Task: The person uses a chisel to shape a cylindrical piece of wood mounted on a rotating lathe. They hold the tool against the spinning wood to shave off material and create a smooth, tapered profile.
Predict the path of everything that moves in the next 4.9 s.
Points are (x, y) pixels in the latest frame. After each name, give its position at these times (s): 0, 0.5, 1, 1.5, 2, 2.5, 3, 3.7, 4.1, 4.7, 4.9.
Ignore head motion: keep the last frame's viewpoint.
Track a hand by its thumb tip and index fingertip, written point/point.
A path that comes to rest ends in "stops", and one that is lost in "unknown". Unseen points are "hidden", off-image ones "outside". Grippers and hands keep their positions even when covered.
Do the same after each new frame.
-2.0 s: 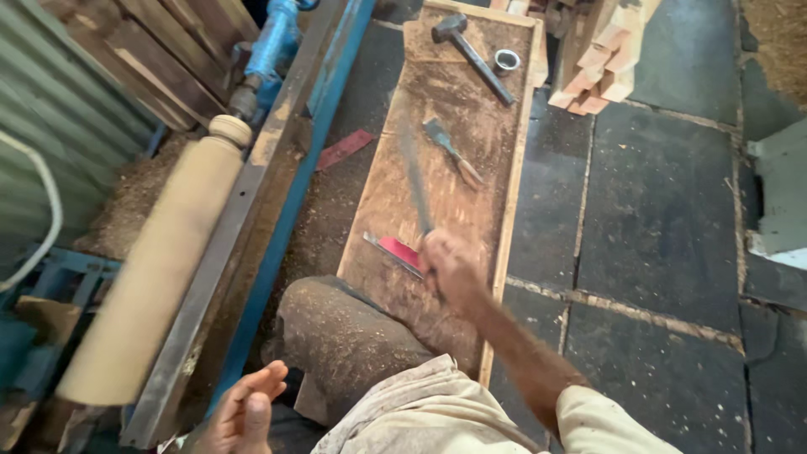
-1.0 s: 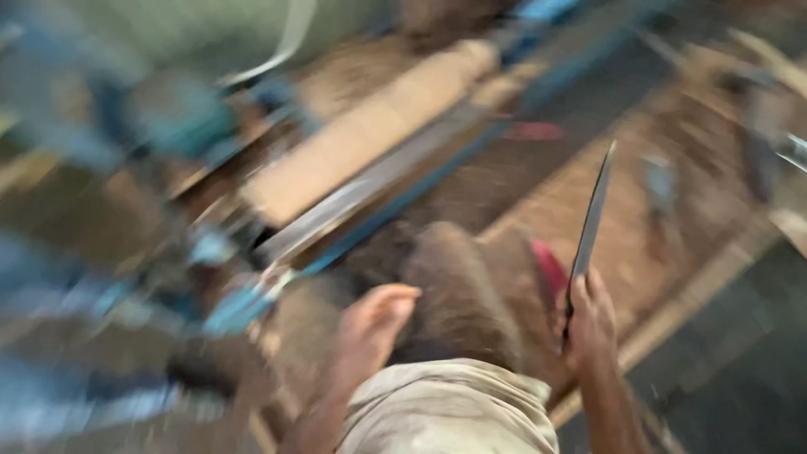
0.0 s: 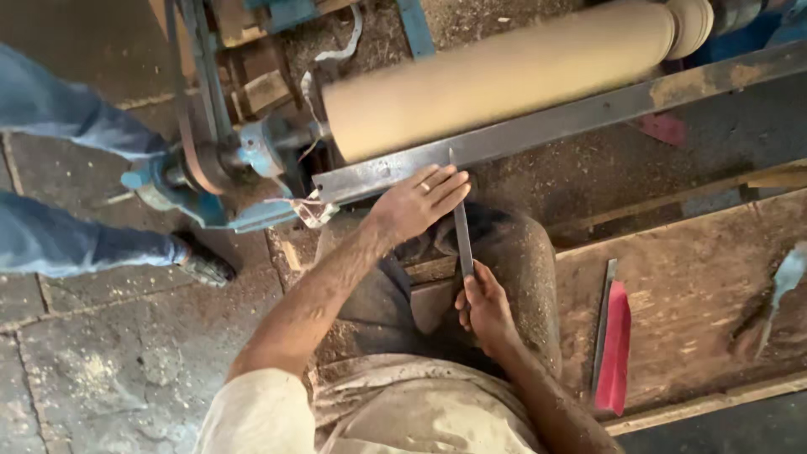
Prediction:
long flat steel chisel: (463, 237) (465, 230) (467, 228) (469, 219) (465, 224) (447, 225) (427, 230) (410, 232) (407, 230) (399, 232) (407, 230)
left hand: (435, 205)/(464, 184) (440, 188)/(464, 165) (442, 187)/(463, 161) (446, 183)/(464, 155) (440, 185)/(463, 159) (417, 186)/(444, 165) (393, 186)/(419, 166) (366, 189)/(384, 166) (370, 187)/(384, 162) stops
right hand: (468, 277)/(463, 259) (469, 274)/(472, 247) (471, 268)/(473, 241) (475, 262)/(474, 234) (471, 264)/(470, 236) (455, 266)/(454, 239) (435, 269)/(435, 239) (424, 263)/(420, 235) (423, 263)/(425, 238) (408, 269)/(413, 238) (417, 265)/(418, 235)

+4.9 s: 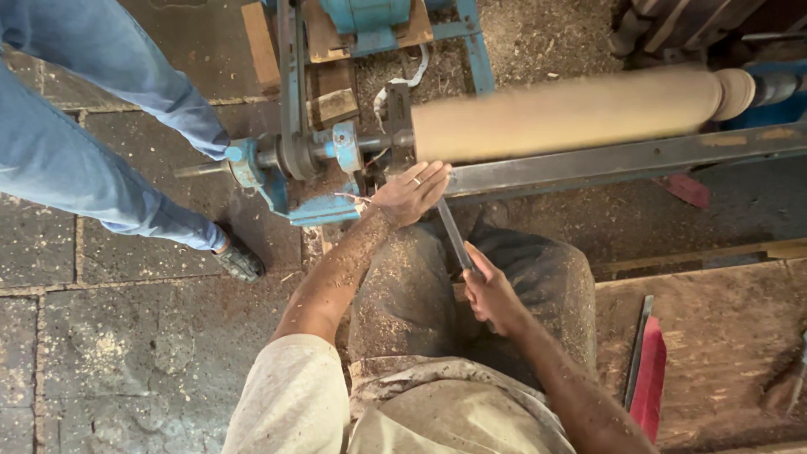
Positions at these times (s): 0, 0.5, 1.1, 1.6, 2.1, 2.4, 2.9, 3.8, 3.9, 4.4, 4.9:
long flat steel chisel: (456, 240) (410, 271) (448, 274) (429, 284) (418, 243) (432, 226) (438, 231) (442, 227) (446, 222) (430, 226) (446, 225)
left hand: (429, 198)/(444, 175) (398, 249)/(386, 234) (435, 254)/(429, 236) (442, 264)/(441, 247) (415, 124)/(419, 106) (378, 161)/(383, 151) (409, 201)/(424, 178) (423, 191)/(438, 168) stops
right hand: (465, 272)/(464, 246) (528, 267)/(556, 240) (709, 336)/(761, 331) (460, 324)/(461, 310) (441, 278)/(441, 284) (436, 256)/(429, 261) (445, 251)/(432, 251) (450, 259)/(451, 236) (460, 255)/(458, 231) (430, 262)/(436, 240) (457, 253)/(456, 231)

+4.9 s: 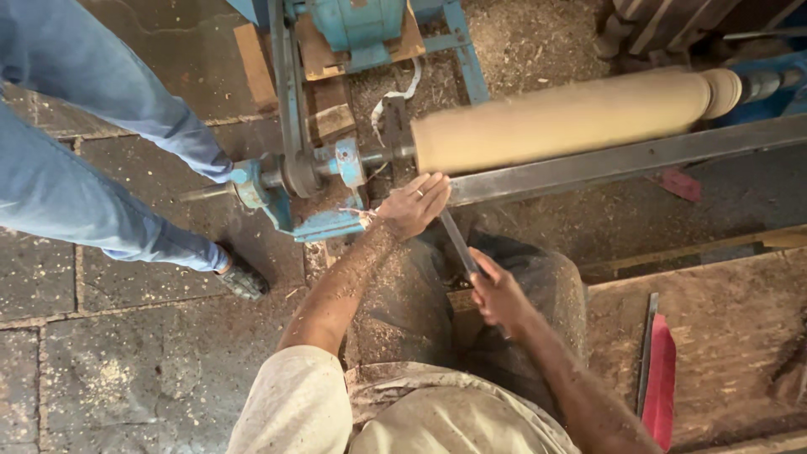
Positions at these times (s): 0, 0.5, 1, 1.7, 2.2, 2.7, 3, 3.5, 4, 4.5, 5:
long flat steel chisel: (460, 247) (455, 250) (453, 252) (467, 247) (460, 249) (460, 252) (464, 251) (482, 246) (462, 255) (477, 255) (484, 252)
left hand: (434, 208)/(446, 186) (433, 209)/(447, 188) (441, 214)/(456, 192) (441, 209)/(451, 187) (442, 210)/(455, 188) (450, 213)/(467, 192) (450, 214)/(462, 192) (450, 210)/(461, 187) (456, 212)/(470, 191) (463, 216)/(477, 192) (462, 213)/(473, 189)
right hand: (473, 276)/(469, 252) (462, 279)/(461, 255) (454, 289)/(458, 264) (480, 277)/(476, 252) (465, 284)/(466, 260) (459, 289)/(465, 265) (468, 289)/(472, 263) (496, 274)/(490, 250) (461, 291)/(466, 267) (479, 292)/(481, 266) (495, 284)/(490, 259)

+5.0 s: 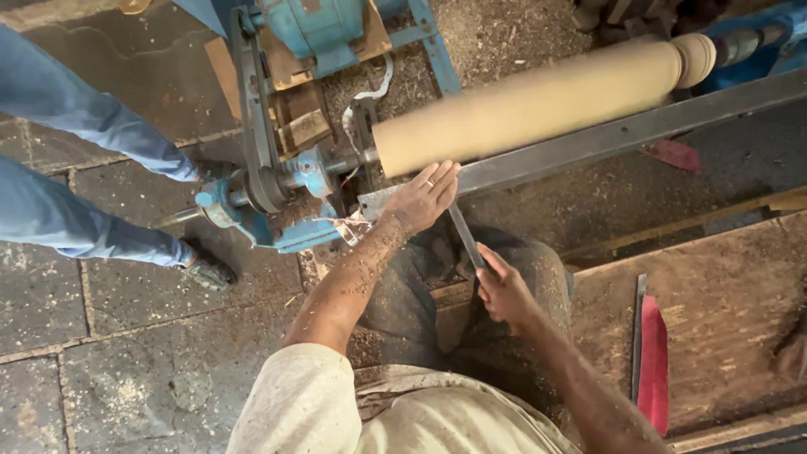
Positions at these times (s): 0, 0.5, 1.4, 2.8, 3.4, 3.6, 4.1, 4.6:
long flat steel chisel: (468, 240) (467, 237) (474, 237) (469, 236) (482, 234) (483, 233) (491, 228) (473, 234)
left hand: (443, 203)/(452, 177) (443, 202)/(453, 175) (458, 198)/(467, 173) (461, 197)/(472, 172) (468, 196)/(478, 169) (467, 194)/(476, 169) (466, 191)/(473, 166) (468, 196)/(480, 168)
right hand: (480, 272)/(475, 246) (480, 270)/(477, 247) (480, 272)/(482, 246) (469, 274)/(472, 250) (486, 271)/(487, 246) (490, 269)/(490, 243) (503, 260)/(500, 235) (473, 268)/(476, 246)

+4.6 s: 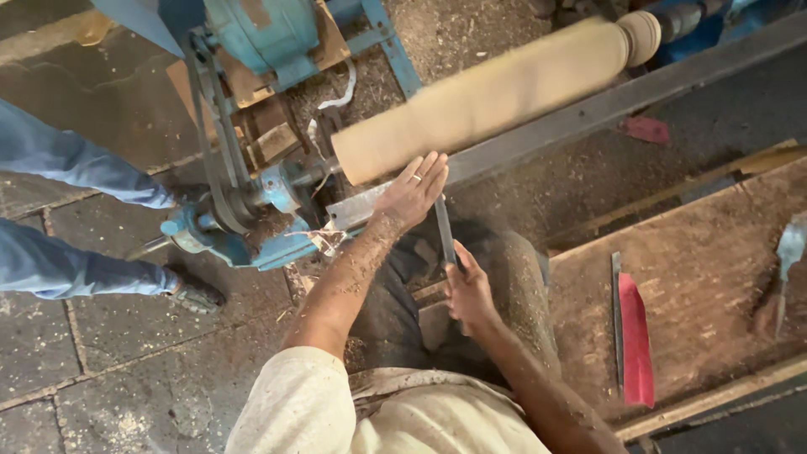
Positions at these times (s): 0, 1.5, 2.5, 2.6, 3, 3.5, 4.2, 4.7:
long flat steel chisel: (445, 233) (446, 238) (445, 237) (445, 237) (449, 232) (464, 223) (446, 229) (456, 224)
right hand: (447, 267)/(450, 244) (445, 272)/(450, 246) (444, 264)/(450, 240) (444, 263)/(450, 239) (451, 260)/(452, 236) (476, 252)/(473, 228) (447, 260)/(451, 238) (463, 255)/(460, 231)

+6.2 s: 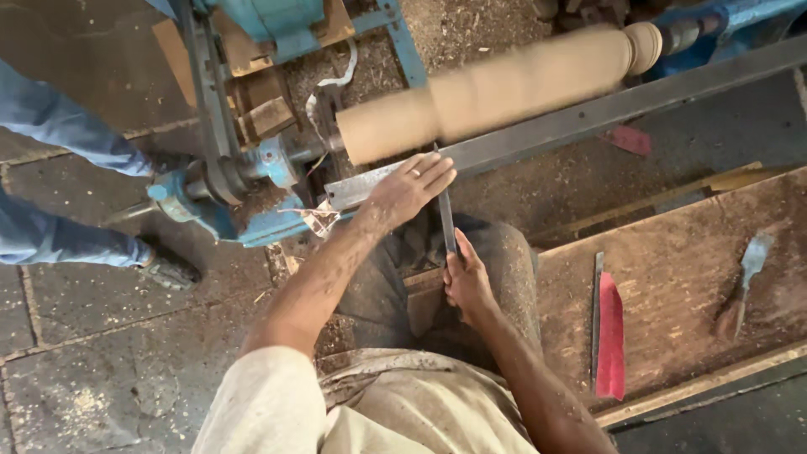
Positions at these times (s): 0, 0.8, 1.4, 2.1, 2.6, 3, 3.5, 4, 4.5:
long flat steel chisel: (448, 226) (468, 206) (453, 215) (445, 219) (463, 212) (461, 212) (444, 219) (433, 221) (457, 211)
left hand: (427, 193)/(448, 171) (433, 185)/(445, 161) (432, 186)/(445, 164) (431, 185)/(446, 162) (435, 183)/(443, 161) (425, 186)/(431, 165) stops
right hand: (448, 257)/(453, 232) (487, 238)/(481, 214) (461, 249)/(460, 227) (445, 253)/(450, 229) (477, 246)/(473, 221) (481, 242)/(474, 219) (454, 253)/(453, 231) (432, 255)/(438, 233) (475, 241)/(470, 216)

